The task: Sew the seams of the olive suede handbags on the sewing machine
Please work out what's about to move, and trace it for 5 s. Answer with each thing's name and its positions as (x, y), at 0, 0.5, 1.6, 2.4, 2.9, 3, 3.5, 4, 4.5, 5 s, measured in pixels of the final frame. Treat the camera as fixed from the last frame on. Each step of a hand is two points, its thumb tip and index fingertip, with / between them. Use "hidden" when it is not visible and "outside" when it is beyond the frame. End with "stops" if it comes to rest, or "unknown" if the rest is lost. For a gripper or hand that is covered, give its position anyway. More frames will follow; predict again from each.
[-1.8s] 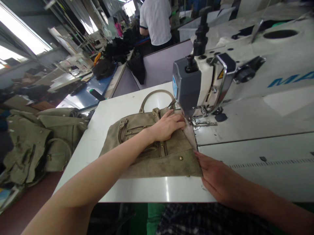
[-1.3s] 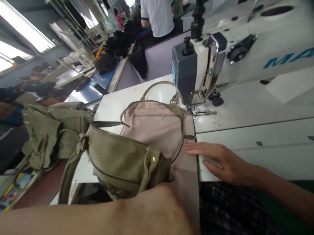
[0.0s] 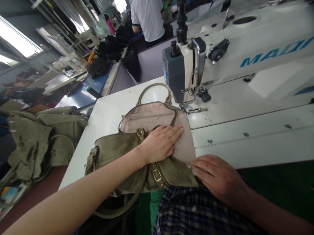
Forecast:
olive suede handbag with pink lining: (145, 150) (147, 150) (147, 121) (146, 143) (148, 145) (147, 143) (147, 130) (150, 146) (149, 148) (147, 145)
left hand: (174, 146)/(183, 130) (187, 150)/(191, 133) (166, 116)/(174, 115) (170, 138)/(180, 125) (171, 139)/(183, 127) (170, 136)/(183, 124) (179, 124)/(166, 132) (205, 208)/(197, 160) (182, 191)/(188, 162) (161, 196)/(184, 163)
right hand: (200, 172)/(190, 171) (205, 173)/(195, 175) (192, 128)/(188, 133) (192, 146)/(184, 147) (199, 144)/(186, 144) (198, 140)/(186, 140) (196, 134)/(182, 131) (206, 169)/(198, 169) (201, 173)/(193, 179) (200, 171)/(188, 176)

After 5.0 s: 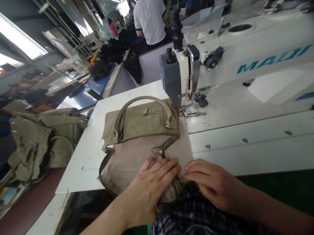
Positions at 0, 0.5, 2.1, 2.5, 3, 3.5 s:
olive suede handbag with pink lining: (145, 149) (146, 149) (151, 155) (147, 143) (147, 140) (147, 127)
left hand: (157, 203)/(181, 169) (157, 203)/(181, 165) (182, 147)/(187, 137) (188, 176)/(185, 154) (175, 165)/(187, 153) (173, 146)/(181, 139)
right hand: (197, 178)/(184, 182) (193, 162)/(183, 161) (204, 177)/(198, 183) (197, 160)/(190, 164) (200, 155)/(189, 156) (194, 141)/(185, 142)

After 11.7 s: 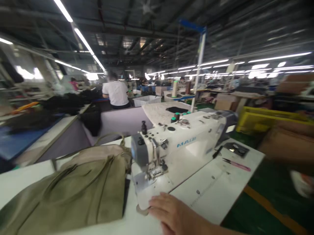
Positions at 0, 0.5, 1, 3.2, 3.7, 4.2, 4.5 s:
olive suede handbag with pink lining: (78, 189) (85, 195) (91, 195) outside outside outside outside

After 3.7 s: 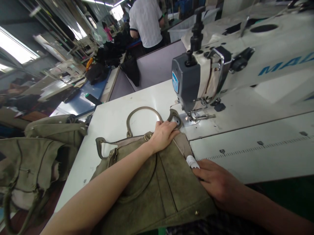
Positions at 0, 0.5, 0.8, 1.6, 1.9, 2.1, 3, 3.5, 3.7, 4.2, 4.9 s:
olive suede handbag with pink lining: (152, 181) (152, 180) (153, 179) (153, 183) (147, 140) (157, 149) (159, 150) (157, 149) (154, 152) (167, 178) (169, 178)
left hand: (178, 131)/(175, 133) (180, 133)/(177, 132) (180, 133)/(175, 133) (179, 133)/(173, 132) (178, 112)/(177, 109) (183, 116)/(182, 113) (185, 116)/(185, 112) (183, 127)/(190, 126) (169, 138)/(173, 141) (202, 210)/(211, 208) (193, 192)/(195, 197)
right hand: (198, 185)/(194, 193) (202, 183)/(190, 185) (202, 182)/(186, 178) (203, 189)/(189, 186) (192, 148)/(180, 151) (201, 157)/(189, 159) (204, 157)/(186, 154) unknown

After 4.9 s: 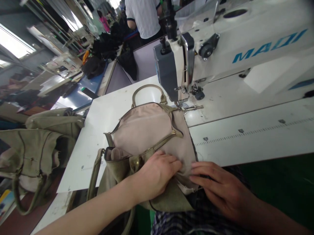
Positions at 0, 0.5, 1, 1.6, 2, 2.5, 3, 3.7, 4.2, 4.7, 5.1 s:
olive suede handbag with pink lining: (150, 160) (147, 157) (147, 154) (147, 150) (147, 150) (146, 150) (147, 151) (145, 130) (144, 117) (142, 120) (142, 148)
left hand: (173, 173)/(175, 177) (172, 170)/(174, 173) (175, 148)/(186, 133) (173, 142)/(198, 126) (183, 144)/(181, 131) (176, 148)/(184, 135) (179, 148)/(185, 138) (173, 131)/(178, 125) (168, 113)/(174, 114) (176, 164)/(171, 168) (171, 152)/(165, 146)
right hand: (208, 186)/(190, 182) (200, 174)/(186, 172) (194, 167)/(183, 164) (196, 174)/(186, 172) (197, 175)/(188, 171) (204, 180)/(187, 172) (207, 172)/(189, 169) (194, 143)/(185, 145) (185, 124)/(178, 125) (186, 118)/(173, 118) (178, 150)/(170, 148)

